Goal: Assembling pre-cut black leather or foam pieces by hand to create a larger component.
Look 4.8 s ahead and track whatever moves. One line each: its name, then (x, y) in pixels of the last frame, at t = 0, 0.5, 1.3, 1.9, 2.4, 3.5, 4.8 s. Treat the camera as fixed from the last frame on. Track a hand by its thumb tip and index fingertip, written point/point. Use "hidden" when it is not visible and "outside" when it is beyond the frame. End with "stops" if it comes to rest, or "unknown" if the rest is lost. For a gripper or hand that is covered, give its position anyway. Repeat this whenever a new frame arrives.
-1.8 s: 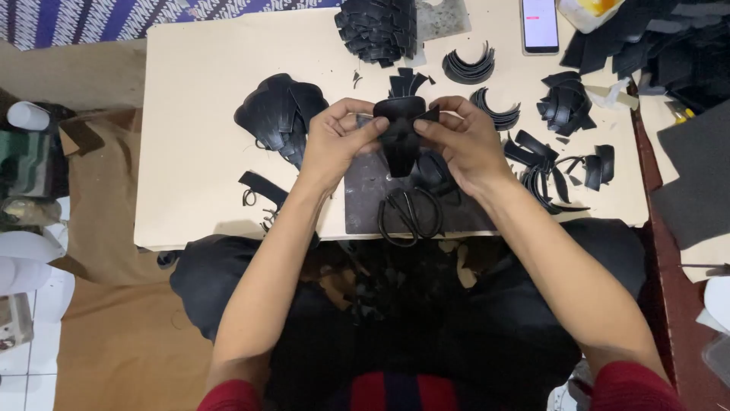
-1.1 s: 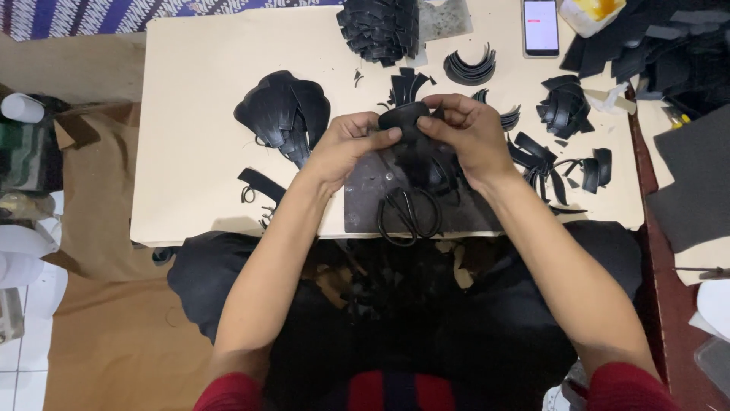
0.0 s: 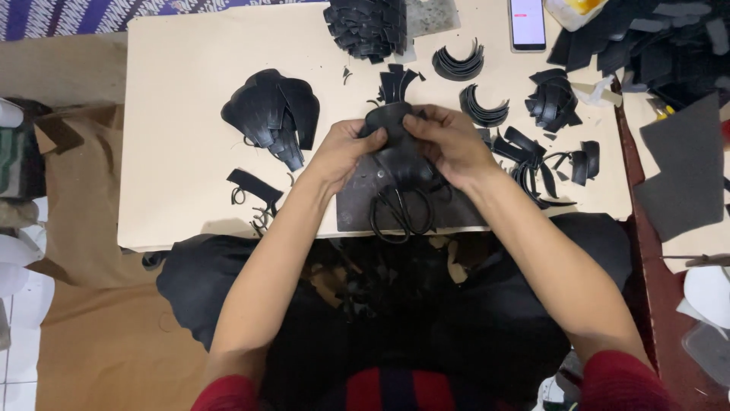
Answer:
black leather sandal upper with cross strap: (395, 132) (395, 122) (399, 134) (413, 130) (422, 133) (410, 118) (387, 108)
black leather strip: hidden hidden hidden hidden hidden (502, 147) (431, 123)
left hand: (394, 131)/(390, 134) (384, 121)/(379, 127) (402, 135)/(395, 140) (387, 119)/(395, 134) (418, 141)/(419, 136) (404, 145)/(404, 134) (396, 131)/(391, 123)
right hand: (404, 119)/(407, 112) (408, 112)/(410, 103) (409, 134)/(420, 134) (430, 120)/(473, 138) (486, 114)/(474, 110) (507, 166)/(507, 152) (396, 132)/(400, 123)

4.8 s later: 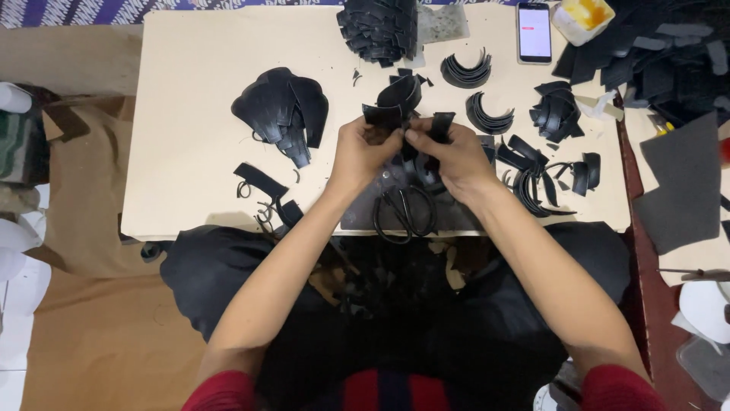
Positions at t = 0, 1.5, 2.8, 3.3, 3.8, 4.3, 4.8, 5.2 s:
black leather sandal upper with cross strap: (397, 110) (398, 108) (404, 111) (416, 120) (415, 114) (409, 108) (413, 115) (409, 111)
black leather strip: (439, 127) (436, 133) (438, 136) (444, 142) (446, 138) (441, 140) stops
left hand: (405, 133)/(400, 125) (401, 128)/(399, 126) (401, 128)/(406, 121) (414, 144)/(413, 142) (420, 141)/(413, 132) (412, 137)/(407, 133) stops
right hand: (405, 134)/(409, 125) (418, 122)/(420, 111) (417, 132)/(422, 124) (427, 135)/(427, 133) (423, 134)/(432, 124) (418, 134)/(423, 130) (413, 139)/(419, 137) (420, 138)/(419, 132)

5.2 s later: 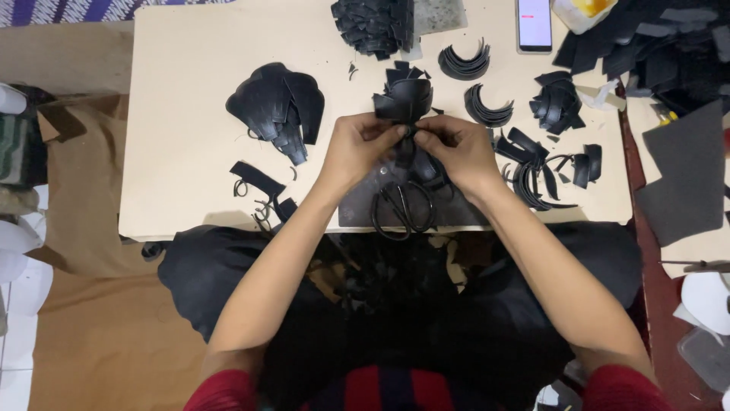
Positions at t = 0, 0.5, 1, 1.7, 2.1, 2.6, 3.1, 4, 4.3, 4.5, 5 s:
black leather sandal upper with cross strap: (405, 105) (411, 109) (414, 100) (405, 86) (411, 74) (392, 81) (414, 83) (403, 96) (399, 91) (410, 90) (392, 89)
black leather strip: (433, 137) (435, 136) (441, 130) (433, 112) (418, 99) (395, 105) (412, 106) (407, 119) (401, 118) (417, 113) (398, 112)
left hand: (407, 131)/(403, 125) (405, 137)/(408, 129) (405, 132)/(404, 122) (388, 114)/(389, 109) (380, 101)/(383, 90) (389, 107)/(371, 109) (391, 119)/(393, 106) (406, 119)/(402, 102) (390, 114)/(385, 105) (395, 115)/(390, 103) (404, 114)/(392, 96)
right hand: (417, 132)/(417, 127) (419, 135)/(427, 129) (417, 131)/(425, 120) (422, 113)/(423, 113) (429, 104)/(428, 101) (415, 113)/(428, 103) (427, 104)/(434, 102) (424, 111)/(434, 116) (409, 119)/(421, 112) (418, 115)/(430, 106) (425, 109)/(428, 107)

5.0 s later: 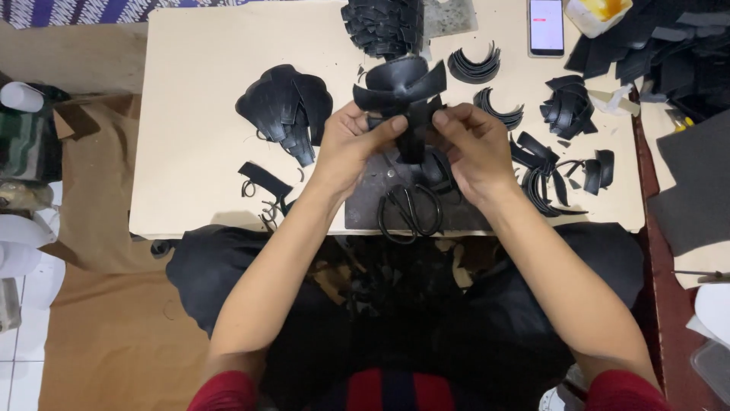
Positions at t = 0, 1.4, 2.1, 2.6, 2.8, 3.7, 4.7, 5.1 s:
black leather sandal upper with cross strap: (401, 94) (377, 94) (428, 113) (387, 111) (416, 126) (401, 102) (381, 102) (389, 108)
black leather strip: (407, 116) (386, 109) (427, 131) (394, 120) (419, 135) (405, 117) (381, 120) (385, 125)
short black leather strip: hidden hidden hidden hidden hidden (570, 93) (430, 132) (409, 145)
left hand: (413, 119)/(402, 101) (382, 111)/(372, 100) (403, 125)/(391, 113) (386, 111)/(392, 122) (411, 131)/(406, 135) (407, 134)/(406, 119) (397, 131)/(388, 121) (401, 141)/(389, 138)
right hand: (434, 114)/(437, 111) (437, 207)/(447, 214) (438, 128)/(440, 126) (568, 125)/(573, 141) (577, 152)/(582, 160) (557, 94)/(575, 99) (402, 137)/(410, 132) (405, 150)/(409, 139)

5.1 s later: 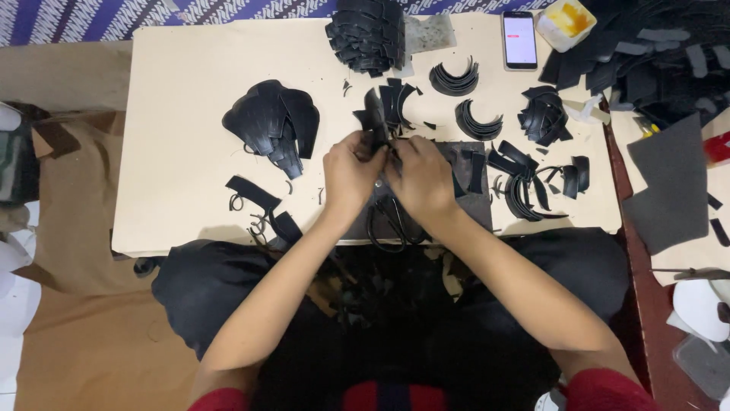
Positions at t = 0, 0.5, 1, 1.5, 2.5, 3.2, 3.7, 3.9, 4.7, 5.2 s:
black leather sandal upper with cross strap: (375, 119) (367, 110) (369, 106) (373, 109) (365, 103) (384, 103) (400, 96) (401, 108) (414, 104) (398, 100)
black leather strip: (372, 135) (371, 126) (372, 124) (377, 127) (372, 120) (389, 114) (404, 115) (400, 126) (411, 122) (399, 117)
short black leather strip: (396, 154) (428, 140) (427, 145) (420, 150) (426, 147) (439, 129) (426, 134) (422, 140) (431, 136) (425, 133)
left hand: (388, 150)/(376, 147) (392, 140)/(389, 130) (383, 142)/(379, 138) (392, 139)/(390, 136) (392, 134)/(388, 127) (391, 139)/(362, 108) (391, 133)/(387, 127) (388, 147)/(391, 135) (396, 146)/(392, 135) (395, 139)/(393, 133)
right hand: (392, 158)/(395, 148) (396, 145)/(398, 132) (396, 146)/(399, 133) (401, 141)/(400, 136) (397, 134)/(397, 129) (407, 138)/(405, 136) (396, 138)/(403, 139) (393, 143)/(398, 149) (397, 135)/(397, 132) (404, 135)/(411, 149)

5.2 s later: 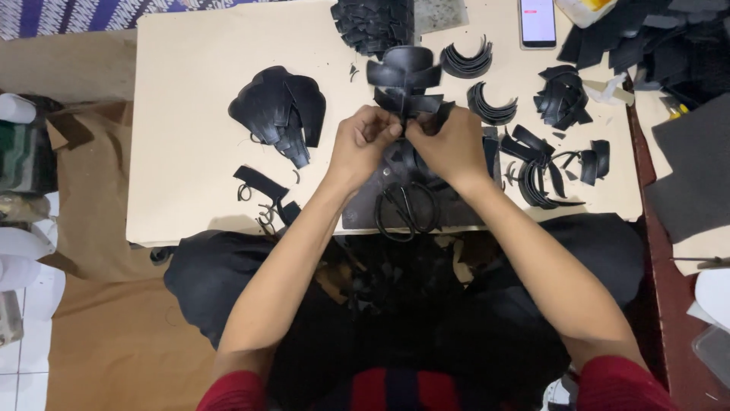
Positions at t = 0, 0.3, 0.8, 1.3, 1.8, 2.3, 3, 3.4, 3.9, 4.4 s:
black leather sandal upper with cross strap: (406, 85) (420, 77) (408, 78) (390, 65) (390, 69) (402, 73) (393, 69) (399, 83) (397, 78) (403, 82)
black leather strip: (407, 103) (414, 94) (408, 95) (392, 79) (395, 84) (398, 90) (392, 88) (395, 100) stops
short black leather strip: (435, 119) (444, 114) (445, 111) (442, 111) (433, 118) (429, 128) (420, 120) (421, 130) (423, 126) (428, 130)
left hand: (403, 125)/(402, 119) (410, 126)/(400, 111) (399, 121)/(399, 116) (392, 111)/(389, 103) (401, 119)/(398, 110) (398, 123)/(397, 111) (390, 114)/(387, 109) (390, 123)/(388, 113) (396, 125)/(398, 114) (398, 126)/(395, 118)
right hand: (412, 122)/(420, 136) (413, 119)/(422, 123) (415, 114)/(421, 118) (428, 104)/(419, 105) (421, 106)/(424, 93) (410, 113)/(406, 109) (398, 114)/(399, 108) (403, 121)/(399, 117) (411, 117)/(410, 115) (402, 127)/(407, 120)

